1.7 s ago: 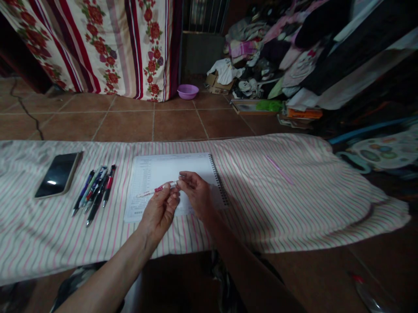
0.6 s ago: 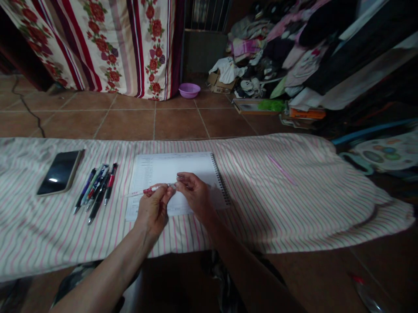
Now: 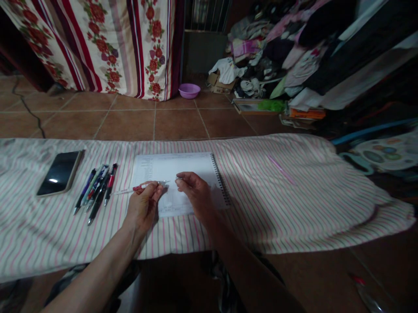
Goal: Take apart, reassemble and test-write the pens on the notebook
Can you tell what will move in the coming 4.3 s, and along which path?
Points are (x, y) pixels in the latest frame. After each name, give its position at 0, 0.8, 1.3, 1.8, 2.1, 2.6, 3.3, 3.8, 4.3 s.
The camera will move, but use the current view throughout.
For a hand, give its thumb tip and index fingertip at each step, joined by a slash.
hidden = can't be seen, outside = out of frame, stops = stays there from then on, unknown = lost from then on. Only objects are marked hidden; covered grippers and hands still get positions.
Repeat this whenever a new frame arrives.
right hand: (177, 180)/(177, 177) (177, 185)/(174, 182) (177, 184)/(175, 183) (180, 185)/(176, 184) (178, 184)/(174, 185) (179, 182)/(174, 180) (176, 180)/(173, 178) (177, 180)/(176, 177) (179, 181)/(178, 176)

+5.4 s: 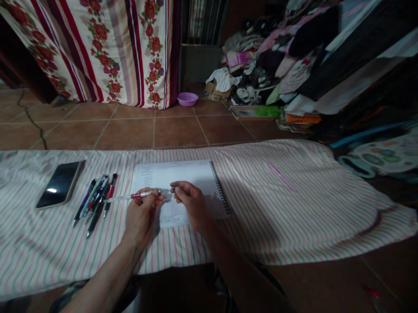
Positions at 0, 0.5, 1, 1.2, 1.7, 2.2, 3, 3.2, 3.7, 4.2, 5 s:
right hand: (174, 189)/(171, 186) (174, 189)/(170, 186) (173, 191)/(169, 188) (174, 190)/(169, 189) (170, 193)/(166, 187) (169, 194)/(165, 189) (174, 191)/(174, 190) (174, 193)/(171, 192) (175, 190)/(175, 188) (176, 189)/(176, 181) (181, 184)/(181, 180)

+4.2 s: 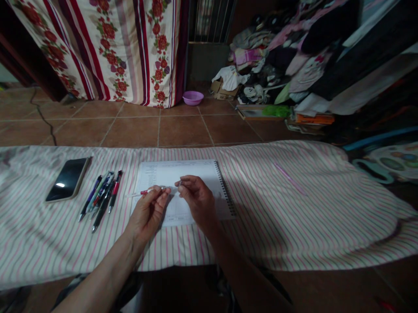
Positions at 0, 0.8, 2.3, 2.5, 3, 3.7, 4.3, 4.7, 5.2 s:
left hand: (160, 191)/(156, 189) (160, 191)/(158, 188) (167, 188)/(161, 189) (168, 189)/(162, 189) stops
right hand: (180, 188)/(181, 180) (185, 183)/(185, 179) (178, 187)/(177, 184) (177, 187)/(177, 184) (177, 187)/(177, 184) (176, 188)/(176, 185) (176, 190)/(175, 187) stops

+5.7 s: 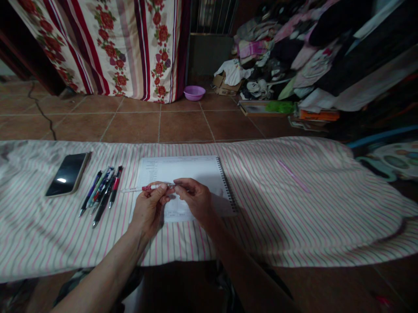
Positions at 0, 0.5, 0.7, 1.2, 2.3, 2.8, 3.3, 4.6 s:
right hand: (176, 187)/(174, 183) (178, 186)/(175, 185) (178, 186)/(175, 185) (177, 187)/(174, 187) (220, 178)/(217, 172) (223, 192)/(217, 188) (220, 190)/(216, 186) (186, 187)/(181, 185)

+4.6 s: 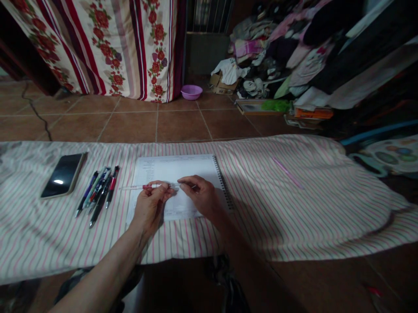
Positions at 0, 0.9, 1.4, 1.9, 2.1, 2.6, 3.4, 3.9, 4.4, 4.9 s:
red and white pen: (148, 186) (149, 186) (150, 187) (152, 187) (153, 187) (153, 188) (155, 188) (155, 187) (157, 186) (159, 184)
left hand: (170, 184)/(165, 185) (171, 185)/(166, 185) (173, 185)/(168, 185) (174, 186)/(169, 187) (174, 185)/(169, 186) (174, 186)/(168, 184) (176, 187)/(171, 186) (174, 186)/(169, 186) (175, 186)/(172, 188) (174, 185)/(175, 190)
right hand: (183, 185)/(177, 183) (181, 186)/(176, 184) (180, 187)/(176, 183) (179, 187)/(175, 185) (180, 187)/(175, 186) (179, 186)/(175, 185) (178, 188)/(175, 186) (177, 188)/(175, 182) (175, 191)/(172, 185) (178, 187)/(174, 183)

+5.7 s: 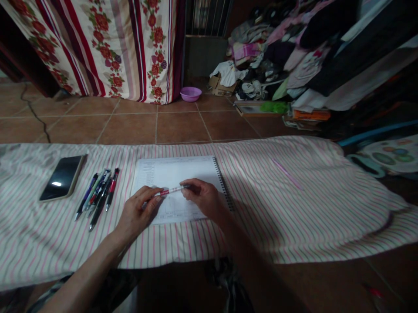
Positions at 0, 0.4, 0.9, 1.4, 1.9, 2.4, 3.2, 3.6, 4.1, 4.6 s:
red and white pen: (165, 192) (164, 191) (165, 190) (165, 190) (167, 190) (170, 188) stops
small silver pen tip: (184, 186) (184, 184) (184, 183) (186, 181) (187, 182) (191, 181) stops
left hand: (161, 199)/(166, 192) (160, 196)/(163, 192) (160, 195)/(163, 190) (161, 194)/(164, 189) (163, 194)/(166, 189) (166, 192)/(169, 188) stops
right hand: (183, 192)/(181, 185) (182, 185)/(182, 182) (183, 184)/(182, 185) (186, 181)/(184, 179) (189, 179)/(186, 180) (190, 179)/(189, 181) stops

